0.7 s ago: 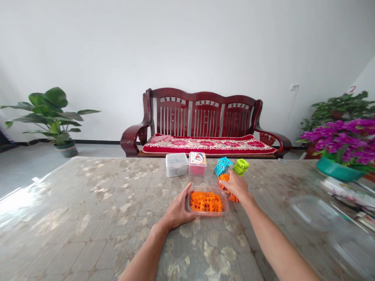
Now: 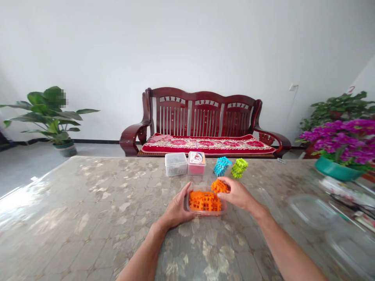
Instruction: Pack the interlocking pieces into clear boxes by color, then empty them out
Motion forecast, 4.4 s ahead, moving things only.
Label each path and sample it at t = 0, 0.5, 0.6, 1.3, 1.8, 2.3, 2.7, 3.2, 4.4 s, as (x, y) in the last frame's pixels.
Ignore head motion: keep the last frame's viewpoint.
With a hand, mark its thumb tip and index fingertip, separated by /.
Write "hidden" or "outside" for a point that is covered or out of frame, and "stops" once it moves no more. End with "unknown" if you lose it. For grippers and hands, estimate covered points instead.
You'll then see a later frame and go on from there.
orange interlocking cube: (220, 187) (217, 194) (213, 194) (201, 195) (202, 200) (210, 197) (205, 201) stops
right hand: (220, 195)/(217, 179) (219, 204)/(212, 185) (215, 205)/(208, 186) (205, 200)/(196, 183) (206, 202)/(199, 199) (212, 189)/(210, 189) (213, 199)/(207, 196) (209, 203)/(203, 202) (216, 194)/(210, 194)

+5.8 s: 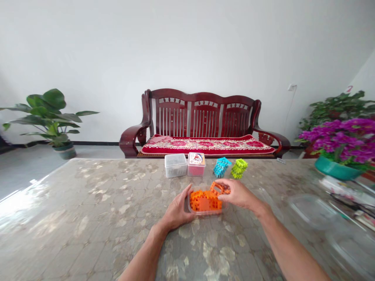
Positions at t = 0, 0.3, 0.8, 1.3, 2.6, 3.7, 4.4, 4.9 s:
orange interlocking frame piece: (220, 188) (221, 192) (215, 198) (216, 201) (217, 202) (217, 202) hidden hidden
orange square frame piece: hidden (222, 182) (222, 182) (222, 182) (222, 182) (225, 177) (201, 187) (209, 192)
left hand: (195, 215)/(191, 185) (195, 215)/(191, 185) (196, 215)/(191, 185) (196, 215)/(191, 185) (196, 215)/(196, 193) (194, 214)/(199, 195) (198, 214)/(189, 183) (195, 213)/(197, 191)
right hand: (221, 197)/(214, 184) (224, 201)/(215, 188) (221, 204)/(210, 190) (218, 201)/(211, 192) (223, 186)/(219, 186) (223, 181)/(223, 176) (206, 193)/(199, 184) (215, 196)/(207, 191)

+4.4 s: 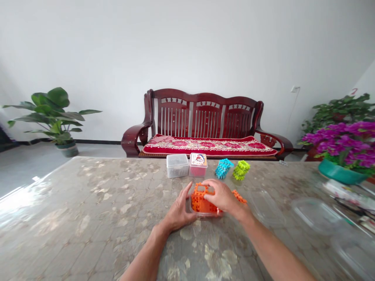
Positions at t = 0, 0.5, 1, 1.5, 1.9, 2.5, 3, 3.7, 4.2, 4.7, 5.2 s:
orange square frame piece: (203, 189) (211, 194) (210, 195) (212, 193) (213, 195) (212, 194) (209, 195) hidden hidden hidden hidden
flat orange interlocking piece: (237, 194) (237, 194) (237, 194) (237, 194) (237, 194) (237, 194) (237, 194) (237, 194) (234, 195) (236, 187) (216, 205)
left hand: (200, 215)/(191, 184) (197, 215)/(199, 192) (198, 215)/(201, 196) (196, 215)/(201, 196) (198, 215)/(201, 196) (197, 214)/(198, 190) (201, 219)/(194, 186) stops
right hand: (208, 195)/(201, 186) (217, 197)/(209, 192) (214, 195)/(208, 191) (220, 191)/(215, 189) (218, 195)/(213, 194) (218, 195)/(212, 195) (213, 195)/(208, 193) (211, 195)/(204, 193) (237, 195)/(232, 186) (238, 191)/(233, 183) (223, 208)/(216, 207)

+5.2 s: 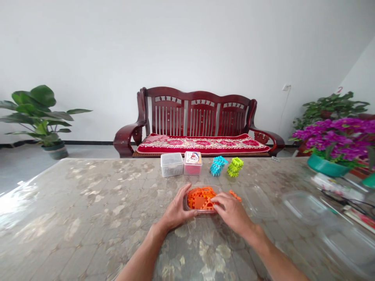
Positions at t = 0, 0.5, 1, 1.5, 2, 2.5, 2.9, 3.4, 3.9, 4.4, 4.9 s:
flat orange interlocking piece: (235, 196) (231, 196) (231, 195) (212, 193) (202, 196) (198, 196) (198, 197) (206, 196) stops
left hand: (198, 212)/(190, 185) (198, 212)/(190, 185) (197, 212)/(190, 185) (198, 212)/(190, 184) (199, 212)/(190, 184) (198, 212)/(191, 184) (199, 212)/(191, 184) (197, 212)/(191, 184) (198, 213)/(193, 186) (198, 213)/(196, 190) (197, 214)/(198, 191)
right hand: (217, 204)/(210, 204) (235, 193)/(229, 189) (235, 198)/(231, 194) (219, 196)/(212, 186) (210, 197)/(202, 190) (203, 202)/(197, 202) (203, 201)/(196, 200) (220, 201)/(211, 196) (217, 201)/(209, 200) (237, 194)/(233, 190) (253, 198)/(251, 191)

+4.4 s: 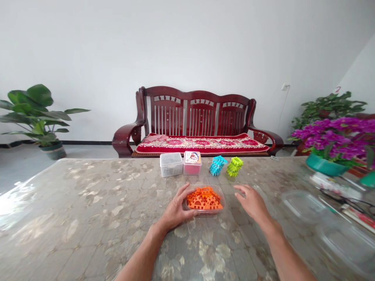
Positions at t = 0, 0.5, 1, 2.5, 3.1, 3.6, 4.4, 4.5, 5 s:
clear plastic lid: (261, 200) (261, 200) (258, 201) (207, 197) (209, 195) (212, 199) stops
left hand: (198, 213)/(195, 190) (197, 214)/(197, 191) (197, 214)/(195, 187) (194, 203)/(189, 184) (197, 192)/(198, 179) (197, 197)/(203, 184) (198, 192)/(202, 182) stops
right hand: (237, 193)/(232, 189) (252, 197)/(250, 190) (268, 204)/(267, 201) (218, 185)/(213, 184) (214, 183)/(208, 183) (212, 184)/(206, 184) (212, 182)/(210, 188) stops

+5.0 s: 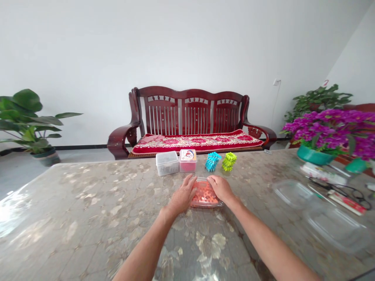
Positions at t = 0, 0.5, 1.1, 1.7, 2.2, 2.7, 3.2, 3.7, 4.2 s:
clear plastic lid: (204, 191) (196, 184) (185, 178) stops
flat orange interlocking piece: hidden hidden (205, 190) (218, 178) (215, 183) (232, 184) (240, 181) (242, 178) (242, 178)
left hand: (195, 189)/(197, 177) (183, 177)/(182, 172) (173, 182)/(171, 177) (170, 180)/(167, 176) (170, 180)/(169, 175) (173, 180)/(172, 174) (173, 181)/(172, 174) (170, 180)/(170, 173) (168, 180)/(169, 173)
right hand: (209, 177)/(207, 183) (210, 169)/(206, 170) (212, 195)/(210, 194) (223, 182)/(220, 180) (221, 184)/(218, 183) (234, 184)/(231, 183) (242, 190)/(237, 185) (231, 187)/(227, 180) (209, 184)/(205, 185)

